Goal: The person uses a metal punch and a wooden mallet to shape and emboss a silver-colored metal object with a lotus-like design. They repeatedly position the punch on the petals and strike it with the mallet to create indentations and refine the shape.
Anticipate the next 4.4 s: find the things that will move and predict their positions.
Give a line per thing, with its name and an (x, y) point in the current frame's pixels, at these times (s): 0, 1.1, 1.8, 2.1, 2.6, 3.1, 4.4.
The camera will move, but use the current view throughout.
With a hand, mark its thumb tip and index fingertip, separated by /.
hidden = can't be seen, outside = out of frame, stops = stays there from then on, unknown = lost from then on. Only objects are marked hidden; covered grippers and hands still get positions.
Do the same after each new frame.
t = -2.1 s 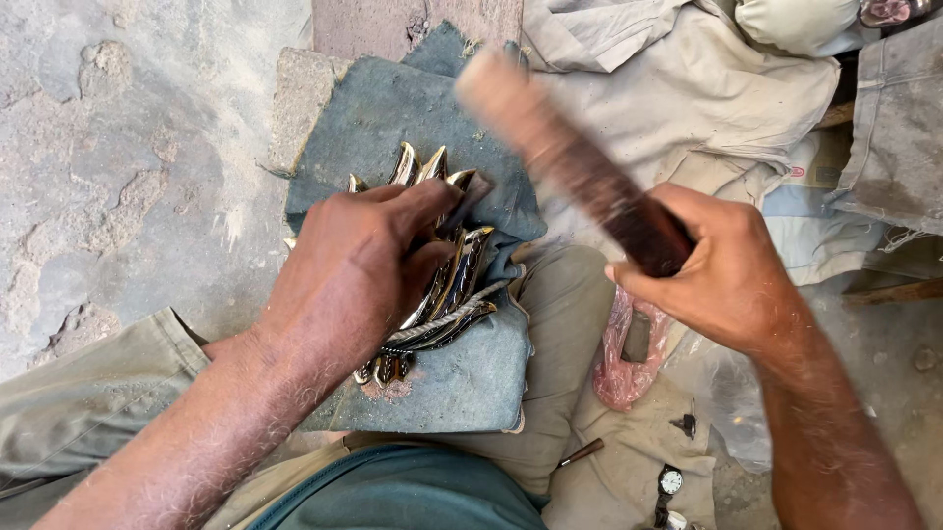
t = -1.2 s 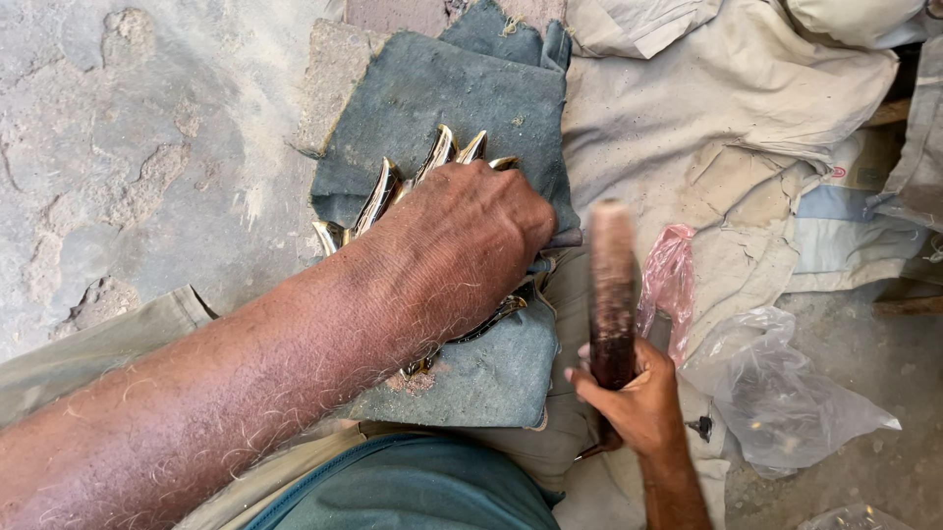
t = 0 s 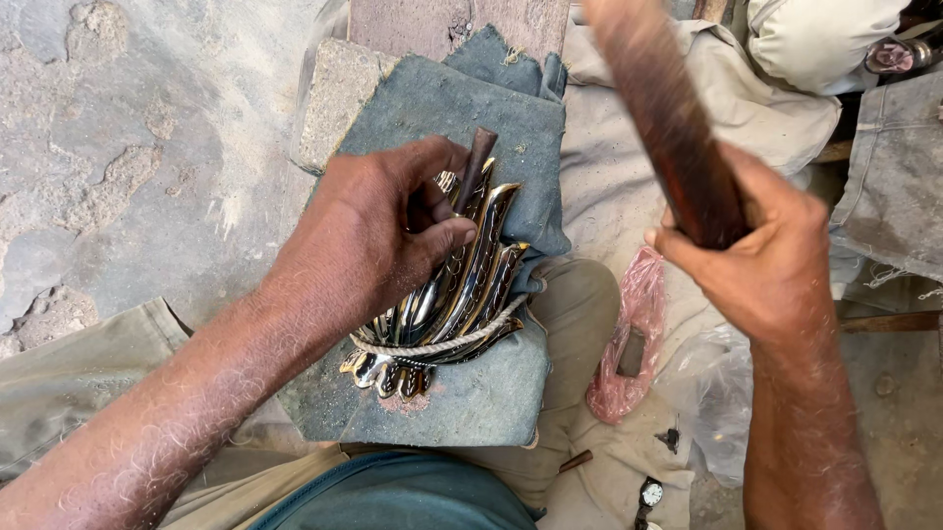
wooden stick mallet: (675, 125) (582, 152) (575, 184) (663, 113) (536, 238) (551, 420) hidden
dark metal punch: (471, 180) (469, 196) (443, 224) (416, 244) (408, 320) (464, 367) (468, 404)
left hand: (471, 233)/(465, 181) (466, 250)/(456, 196) (462, 255)/(440, 215) (449, 262)/(420, 232) (451, 283)/(424, 283) (484, 380)/(476, 363) (489, 428)/(473, 398)
right hand: (656, 234)/(685, 152) (657, 203)/(632, 129) (640, 202)/(607, 77) (725, 253)/(783, 152) (676, 343)/(700, 261) (567, 455)/(585, 430) (510, 498)/(521, 487)

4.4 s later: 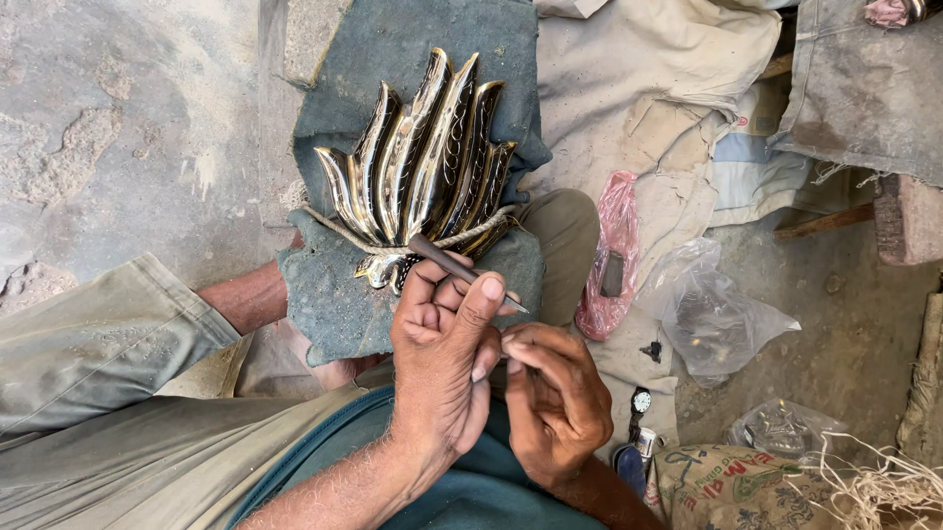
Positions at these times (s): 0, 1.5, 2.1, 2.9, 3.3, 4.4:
wooden stick mallet: hidden (772, 97) (734, 125) (684, 18) outside outside
dark metal punch: (466, 272) (528, 32) (543, 64) (509, 26) (438, 5) (513, 27)
left hand: (488, 288)/(469, 270) (510, 64)/(539, 11) (511, 40)/(563, 40) (487, 57)/(512, 9) (453, 63)/(433, 11) (491, 67)/outside
right hand: (510, 360)/(521, 341) (644, 195)/(676, 151) (632, 197)/(646, 189) (696, 113)/(722, 47) outside (687, 114)/(713, 48)

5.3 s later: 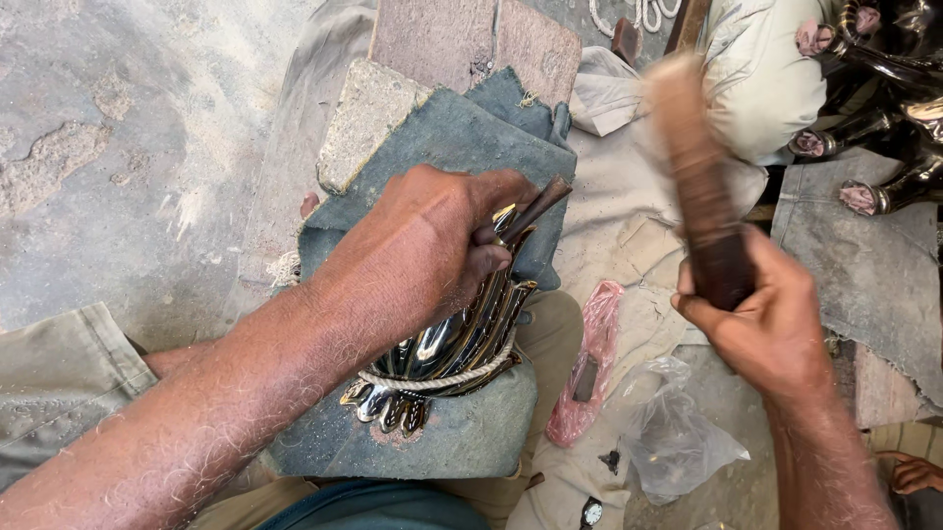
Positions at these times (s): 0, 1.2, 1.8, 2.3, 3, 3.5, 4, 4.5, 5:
wooden stick mallet: (701, 199) (793, 229) (755, 160) (597, 165) (672, 68) (726, 214) (668, 353) (677, 390) (722, 307)
dark metal punch: (526, 218) (542, 252) (497, 233) (457, 209) (448, 212) (523, 240) (552, 284) (544, 293) (516, 247)
left hand: (510, 256)/(533, 197) (507, 282)/(558, 226) (484, 276)/(514, 209) (461, 268)/(456, 224) (461, 264)/(449, 217) (499, 282)/(527, 217) (507, 280)/(572, 261) (517, 310)/(574, 286) (492, 291)/(529, 220)
right hand: (693, 310)/(691, 269) (677, 327)/(694, 280) (688, 286)/(695, 229) (704, 214)/(684, 174) (690, 164)/(691, 64) (680, 314)/(691, 272) (617, 406)/(634, 382) (597, 413)/(621, 400) (652, 381)/(693, 326)

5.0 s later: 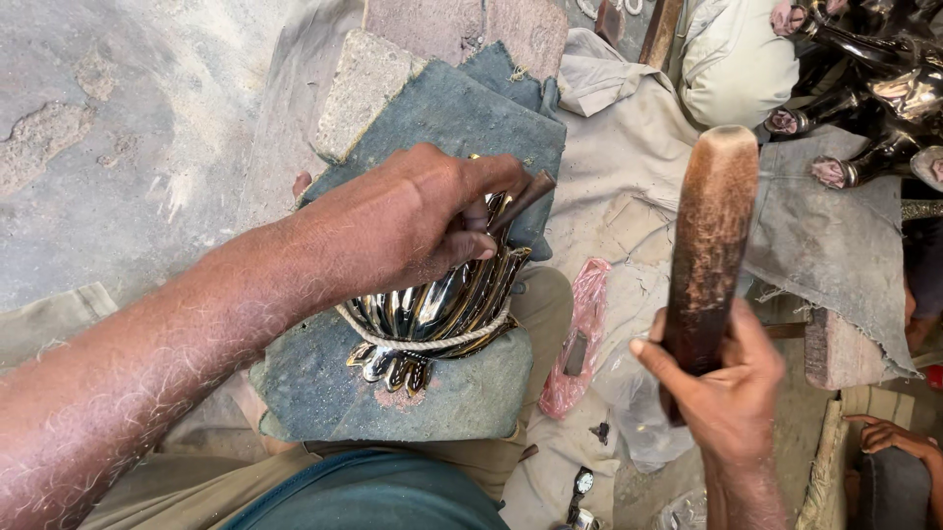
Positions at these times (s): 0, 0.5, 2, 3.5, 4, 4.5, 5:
wooden stick mallet: (706, 268) (698, 205) (725, 70) (710, 333) (654, 384) (745, 382) (694, 294)
dark metal punch: (514, 208) (505, 208) (465, 185) (535, 268) (528, 309) (495, 223) (520, 228)
left hand: (492, 251)/(526, 182) (490, 245)/(512, 193) (464, 238)/(469, 167) (503, 290)/(561, 249) (493, 299)/(552, 297) (481, 269)/(513, 201) (488, 266)/(530, 202)
right hand: (642, 342)/(680, 288) (674, 300)/(700, 249) (669, 102)/(689, 21) (600, 372)/(621, 364) (577, 385)/(602, 387) (588, 371)/(605, 342) (612, 362)/(643, 307)

